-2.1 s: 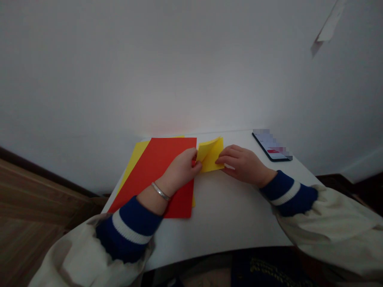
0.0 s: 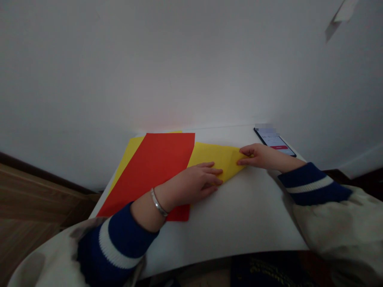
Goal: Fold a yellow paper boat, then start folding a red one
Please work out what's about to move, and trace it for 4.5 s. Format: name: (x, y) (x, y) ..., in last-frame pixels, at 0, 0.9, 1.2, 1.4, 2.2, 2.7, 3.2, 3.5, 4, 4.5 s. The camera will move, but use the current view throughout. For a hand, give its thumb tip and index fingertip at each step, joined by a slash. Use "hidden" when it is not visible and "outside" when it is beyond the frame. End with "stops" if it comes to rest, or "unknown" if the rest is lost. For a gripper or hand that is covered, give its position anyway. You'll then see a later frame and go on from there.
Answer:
folded yellow paper: (214, 161) (217, 159) (217, 159) (217, 159) (218, 159) (218, 159) (215, 155) (214, 154) (212, 150) (213, 150)
left hand: (215, 188)/(222, 186) (221, 190)/(228, 177) (223, 193)/(232, 174) (224, 194)/(233, 176) (220, 192)/(231, 179) (222, 191)/(233, 181) (225, 193)/(230, 179) (225, 189)/(226, 177) (223, 186)/(225, 169) (221, 184)/(225, 167)
right hand: (236, 163)/(246, 164) (234, 155)/(235, 155) (233, 155)/(235, 155) (233, 155)/(235, 155) (234, 156)/(232, 154) (235, 155)/(232, 154) (234, 152)/(227, 152) (232, 149)/(226, 150) (224, 158)/(220, 150) (224, 162)/(220, 149)

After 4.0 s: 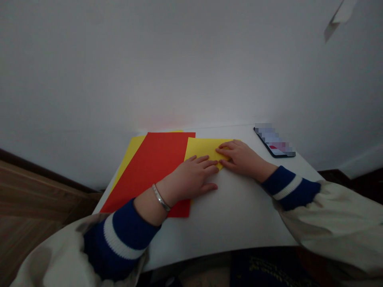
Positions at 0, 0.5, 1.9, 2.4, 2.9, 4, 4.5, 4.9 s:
left hand: (217, 187)/(220, 171) (216, 185)/(220, 169) (216, 185)/(218, 171) (216, 182)/(217, 172) (215, 184)/(216, 174) (212, 173)/(215, 161) (211, 165)/(206, 166) (211, 159)/(209, 160)
right hand: (220, 160)/(216, 152) (219, 164)/(217, 151) (223, 166)/(222, 167) (227, 161)/(227, 163) (234, 154)/(235, 156) (226, 160)/(224, 162) (223, 159)/(223, 159) (218, 158)/(216, 159)

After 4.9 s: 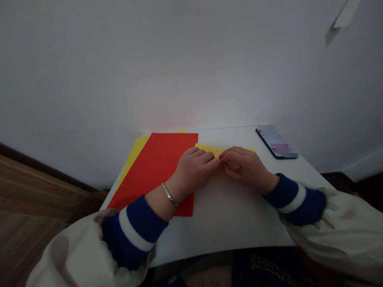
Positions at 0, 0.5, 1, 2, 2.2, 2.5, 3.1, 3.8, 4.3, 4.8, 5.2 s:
folded yellow paper: (214, 151) (214, 153) (211, 154) (209, 148) (207, 148) (211, 147) (215, 154) (213, 152) (213, 151) (209, 138) (211, 140)
left hand: (217, 165)/(215, 165) (212, 161)/(208, 167) (202, 155)/(202, 160) (207, 158)/(207, 159) (213, 163)/(213, 164) (212, 164)/(210, 166) (202, 164)/(201, 167) (210, 163)/(206, 165) (201, 157)/(200, 161) (191, 146)/(192, 144) (194, 149)/(199, 142)
right hand: (224, 164)/(222, 165) (231, 159)/(228, 160) (242, 150)/(238, 150) (230, 158)/(225, 159) (226, 163)/(220, 162) (224, 166)/(219, 168) (240, 147)/(238, 147) (235, 153)/(234, 153) (243, 146)/(240, 144) (231, 154)/(230, 148) (231, 151)/(226, 148)

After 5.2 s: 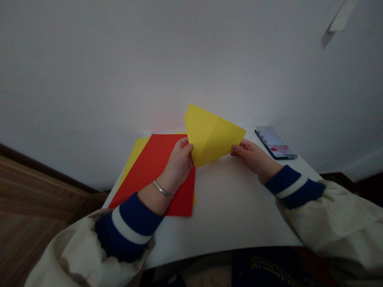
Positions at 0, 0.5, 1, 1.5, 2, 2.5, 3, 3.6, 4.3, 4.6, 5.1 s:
folded yellow paper: (211, 136) (217, 157) (218, 162) (213, 160) (214, 162) (214, 164) (215, 164) (216, 162) stops
left hand: (194, 145)/(198, 138) (187, 146)/(173, 132) (209, 169)/(207, 154) (201, 163)/(202, 151) (210, 170)/(209, 155) (215, 187)/(210, 157) (218, 185)/(210, 156) (219, 183)/(213, 157) (220, 183)/(215, 158) (221, 181)/(216, 158) (221, 178)/(218, 158)
right hand: (230, 147)/(226, 144) (231, 149)/(232, 148) (232, 152)/(228, 143) (232, 158)/(223, 153) (230, 173)/(226, 175) (227, 163)/(230, 163) (225, 159)/(228, 160) (225, 159)/(228, 158) (225, 159)/(229, 157) stops

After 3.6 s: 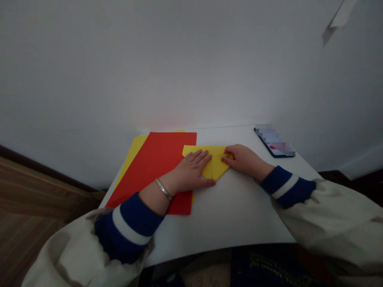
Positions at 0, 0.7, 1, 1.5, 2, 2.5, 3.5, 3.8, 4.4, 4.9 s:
folded yellow paper: (213, 161) (214, 161) (214, 161) (214, 160) (213, 157) (212, 154) stops
left hand: (215, 182)/(210, 156) (216, 182)/(212, 157) (217, 179)/(212, 157) (217, 176)/(215, 157) (216, 174)/(214, 158) (216, 175)/(214, 158) (217, 171)/(214, 153) unknown
right hand: (222, 158)/(225, 157) (222, 157)/(226, 156) (222, 157)/(226, 156) (222, 155)/(226, 154) (220, 159)/(219, 158) (217, 175)/(214, 173) (219, 174)/(217, 175) (219, 173)/(218, 174) (221, 162)/(226, 165) (226, 154)/(231, 156)

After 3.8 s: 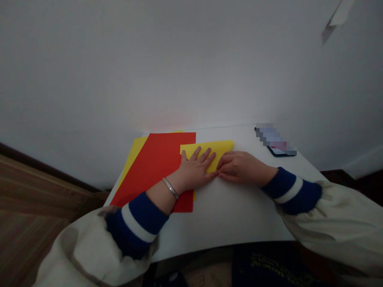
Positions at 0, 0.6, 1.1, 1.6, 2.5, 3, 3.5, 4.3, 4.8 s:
right hand: (221, 175)/(219, 176) (222, 163)/(228, 167) (228, 155)/(233, 157) (230, 155)/(234, 157) (227, 157)/(230, 158) (231, 154)/(234, 155) (226, 157)/(232, 157) (225, 159)/(222, 148) (222, 174)/(209, 166)

